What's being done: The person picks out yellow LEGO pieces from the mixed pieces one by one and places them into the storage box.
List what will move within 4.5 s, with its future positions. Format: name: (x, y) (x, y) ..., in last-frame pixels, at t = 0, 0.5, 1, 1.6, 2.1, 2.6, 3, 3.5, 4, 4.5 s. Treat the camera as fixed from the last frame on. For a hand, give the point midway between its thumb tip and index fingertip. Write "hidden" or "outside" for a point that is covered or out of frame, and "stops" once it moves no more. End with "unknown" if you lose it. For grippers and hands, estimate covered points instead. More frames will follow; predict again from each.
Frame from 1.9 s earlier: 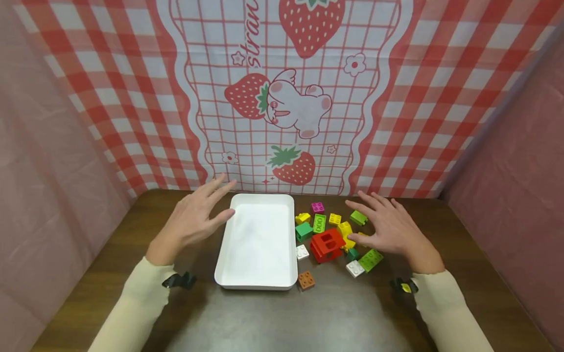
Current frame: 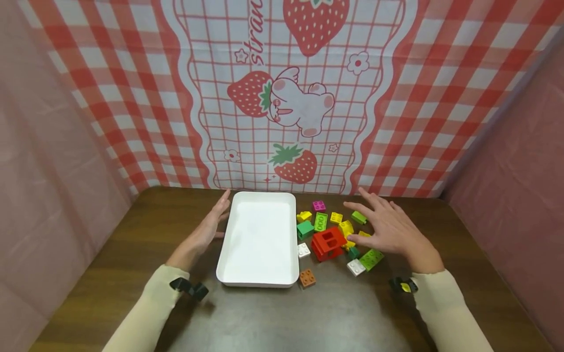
left hand: (235, 194) (234, 194) (235, 197) (236, 204) (236, 204) (241, 206) (241, 213) stops

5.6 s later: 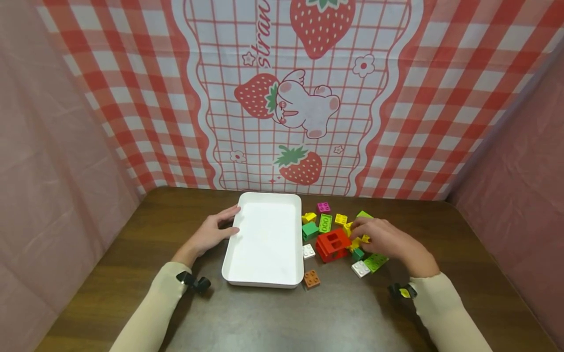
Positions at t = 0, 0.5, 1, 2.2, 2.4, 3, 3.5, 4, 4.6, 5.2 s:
yellow LEGO brick: (355, 243) (355, 243) (357, 243) (356, 244) (356, 244) (359, 241) (360, 238) (360, 230) (358, 227) (359, 222)
right hand: (358, 246) (357, 250) (357, 251) (354, 254) (354, 253) (356, 250) (356, 245) (355, 236) (355, 231) (355, 227)

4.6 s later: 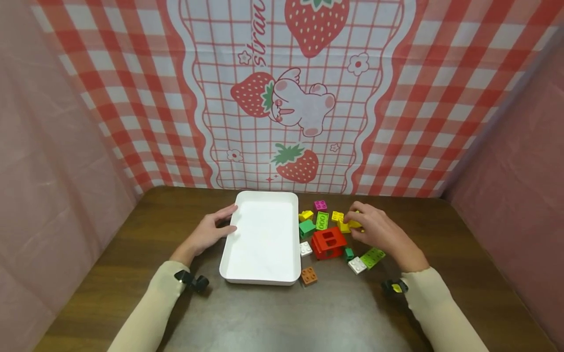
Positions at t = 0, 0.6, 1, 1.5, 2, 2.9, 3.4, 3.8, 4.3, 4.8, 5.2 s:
yellow LEGO brick: (354, 224) (355, 219) (357, 212) (356, 213) (351, 210) (343, 203) (334, 203) (328, 202) (322, 200) (315, 196) (307, 196)
right hand: (352, 228) (352, 225) (353, 219) (352, 219) (348, 216) (340, 209) (331, 209) (325, 209) (320, 207) (314, 203) (307, 203)

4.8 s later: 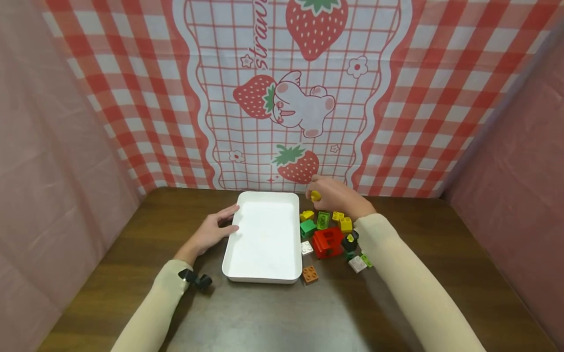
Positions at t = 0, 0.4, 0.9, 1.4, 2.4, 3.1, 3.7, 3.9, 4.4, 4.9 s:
yellow LEGO brick: (316, 196) (308, 196) (294, 196) (286, 188) (278, 197) (276, 205) (276, 209) stops
right hand: (315, 203) (307, 203) (294, 203) (287, 196) (279, 204) (278, 211) (280, 216) stops

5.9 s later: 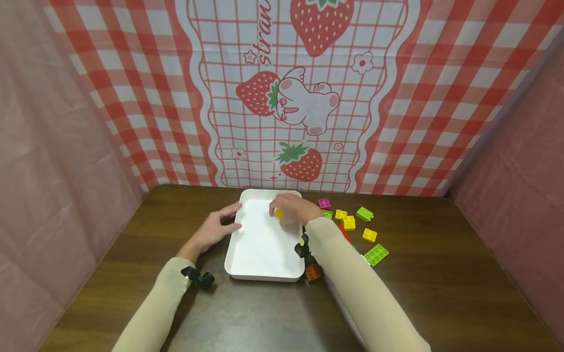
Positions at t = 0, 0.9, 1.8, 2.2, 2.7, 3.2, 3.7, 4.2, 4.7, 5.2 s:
right hand: (281, 220) (284, 217) (286, 209) (291, 209) (298, 207) (308, 206) (314, 205) (311, 211) (313, 214) (311, 216)

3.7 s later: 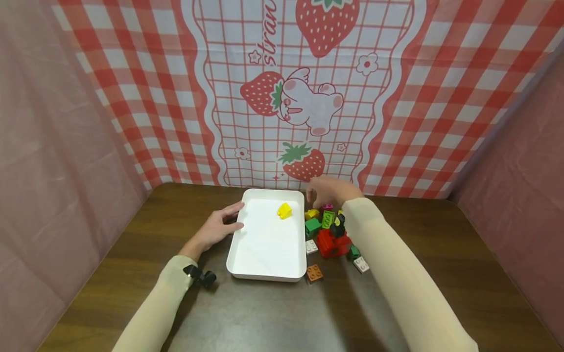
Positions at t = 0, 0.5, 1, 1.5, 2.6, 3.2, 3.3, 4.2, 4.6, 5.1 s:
right hand: (316, 205) (314, 211) (315, 215) (313, 216) (313, 217) (314, 219) stops

